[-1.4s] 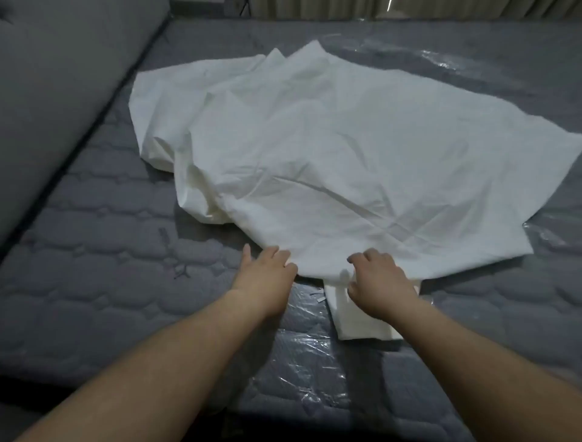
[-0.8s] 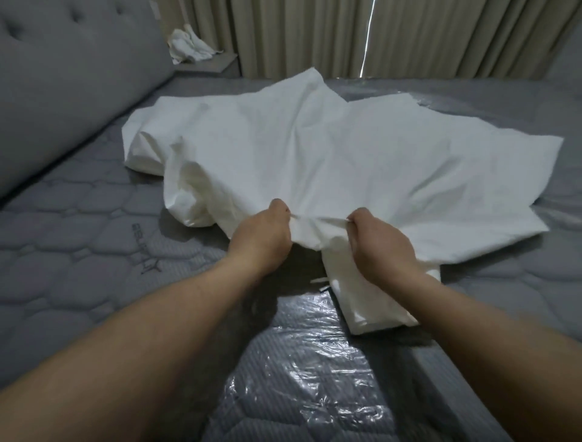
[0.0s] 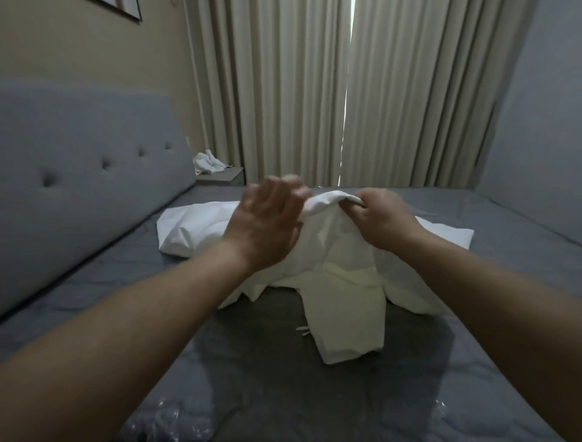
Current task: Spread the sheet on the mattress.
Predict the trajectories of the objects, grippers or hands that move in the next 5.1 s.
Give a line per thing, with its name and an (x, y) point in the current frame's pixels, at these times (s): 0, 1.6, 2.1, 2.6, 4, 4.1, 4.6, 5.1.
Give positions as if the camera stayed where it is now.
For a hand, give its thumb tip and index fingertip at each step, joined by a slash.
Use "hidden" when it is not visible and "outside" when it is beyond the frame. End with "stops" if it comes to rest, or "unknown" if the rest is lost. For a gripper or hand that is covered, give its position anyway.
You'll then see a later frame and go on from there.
white bed sheet: (323, 242) (324, 252) (355, 209) (364, 244) (325, 286) (325, 286) (322, 294) (330, 288)
left hand: (296, 221)/(304, 192) (292, 176)/(283, 198) (312, 232)/(290, 203) (368, 198)/(312, 180) (382, 427)/(395, 424) (375, 430)/(396, 429) (310, 308)/(319, 320) (312, 310)/(314, 282)
right hand: (343, 196)/(363, 219) (364, 221)/(365, 229) unknown

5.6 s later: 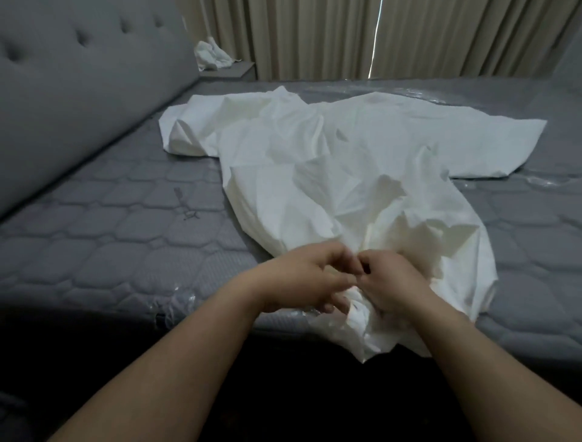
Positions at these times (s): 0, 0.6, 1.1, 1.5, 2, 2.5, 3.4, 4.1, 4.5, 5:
white bed sheet: (350, 187) (338, 196) (351, 185) (355, 198) (353, 199) (345, 200) (321, 208) (269, 220) (235, 228) (188, 268)
left hand: (353, 278)/(357, 273) (263, 187)/(306, 209) (318, 214)/(334, 179) (288, 229)/(292, 229) (271, 193)/(298, 214) (201, 154)/(210, 156) (250, 256)/(237, 274) unknown
right hand: (348, 271)/(355, 279) (363, 280)/(345, 258) (362, 214)/(370, 193) (330, 250)/(336, 248) (378, 209)/(339, 207) (337, 230)/(338, 244) (308, 233)/(308, 252) unknown

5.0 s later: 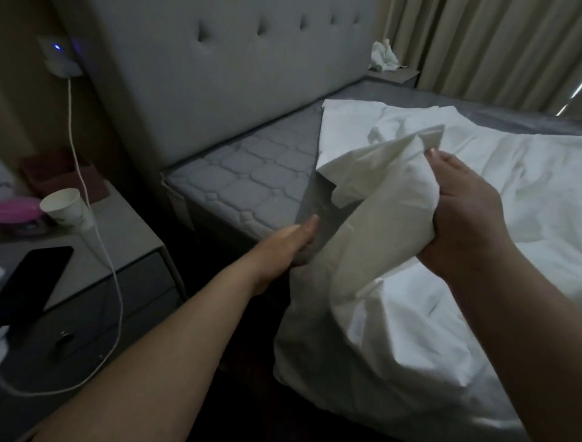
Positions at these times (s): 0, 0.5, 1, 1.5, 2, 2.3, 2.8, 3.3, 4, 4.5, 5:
white bed sheet: (414, 246) (421, 242) (421, 243) (407, 223) (395, 221) (370, 206) (353, 231) (287, 198) (322, 204) (462, 214) (516, 249)
left hand: (322, 218)/(325, 240) (360, 225)/(363, 245) (343, 211)/(351, 250) (159, 200)/(158, 190) (220, 208)/(229, 228) (231, 203)/(236, 191) (226, 223)/(220, 234) (169, 169)/(177, 175) (216, 173)/(198, 168) (499, 284)/(485, 261) outside
right hand: (413, 162)/(401, 163) (415, 176)/(395, 176) (416, 173)/(398, 180) (366, 260)/(378, 246) (345, 241)/(354, 203) (308, 176)/(303, 171) (306, 225)/(313, 224) (278, 127)/(281, 127) (275, 172)/(279, 149) outside outside

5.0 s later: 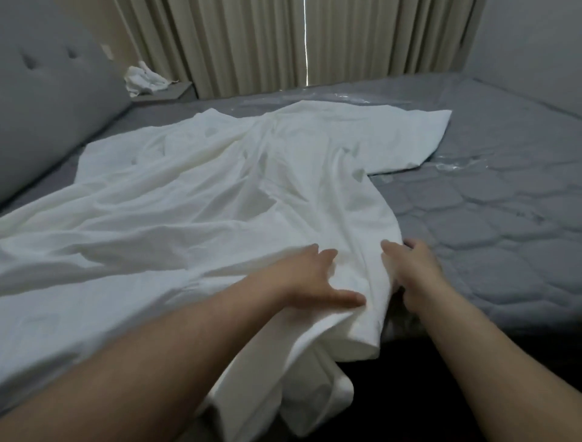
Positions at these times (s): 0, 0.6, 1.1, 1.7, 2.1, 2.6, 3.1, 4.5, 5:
white bed sheet: (246, 228) (263, 211) (312, 204) (374, 221) (352, 220) (338, 241) (447, 254) (357, 250) (419, 278)
left hand: (364, 299)/(333, 253) (349, 269)/(341, 269) (390, 199)/(381, 206) (515, 249)/(517, 239) (495, 220)/(531, 220) (436, 203)/(437, 216) outside (522, 214)/(506, 249) outside
right hand: (382, 240)/(388, 246) (344, 258)/(339, 260) outside/(523, 188) (548, 286)/(540, 284) (466, 274)/(456, 273) (514, 242)/(490, 246) outside outside outside

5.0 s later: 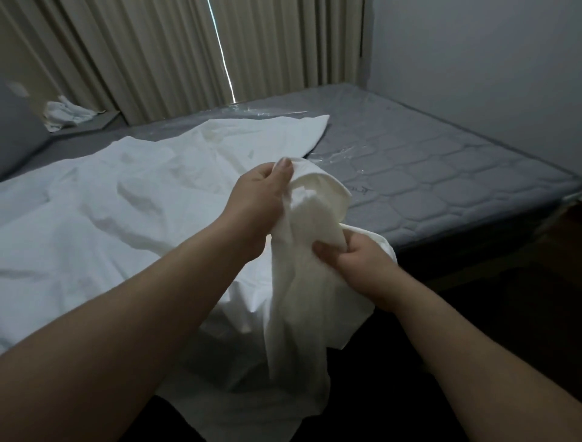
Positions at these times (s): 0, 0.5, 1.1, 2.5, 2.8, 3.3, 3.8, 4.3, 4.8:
white bed sheet: (182, 228) (220, 228) (209, 228) (180, 235) (178, 237) (157, 236) (137, 242) (123, 240) (143, 231)
left hand: (287, 158)/(301, 180) (336, 179)/(353, 207) (344, 250)/(324, 269) (296, 335)/(293, 327) (309, 287)/(288, 302) (234, 239)/(220, 253) (220, 223)/(203, 246) (210, 232)/(195, 256) (217, 234)/(213, 253)
right hand: (314, 242)/(312, 247) (463, 170)/(412, 173) (334, 293)/(305, 277) (288, 249)/(274, 254) (292, 241)/(291, 232) (246, 281)/(242, 278) (256, 240)/(246, 267) (219, 284)/(219, 284) (314, 154)/(310, 168)

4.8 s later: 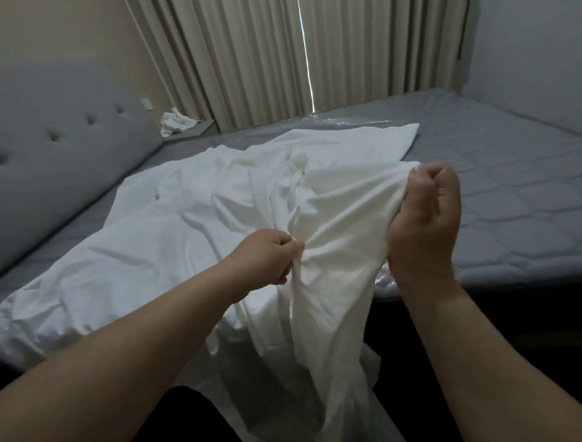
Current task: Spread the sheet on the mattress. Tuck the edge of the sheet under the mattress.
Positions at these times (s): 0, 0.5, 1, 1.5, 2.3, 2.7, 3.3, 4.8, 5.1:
white bed sheet: (236, 237) (231, 241) (240, 273) (244, 247) (313, 243) (350, 228) (407, 230) (376, 253) (355, 269)
left hand: (298, 245)/(292, 264) (304, 266)/(298, 269) (276, 208)/(273, 226) (252, 175)/(257, 192) (388, 265)/(379, 245) (374, 256)/(377, 238) (349, 216)/(339, 198) (379, 294)/(366, 281) (338, 314)/(342, 292)
right hand: (415, 176)/(409, 191) (305, 324)/(315, 340) (324, 256)/(302, 274) (388, 32)/(386, 12) (514, 303)/(570, 309) outside outside (462, 297)/(476, 274) (482, 318)/(484, 266)

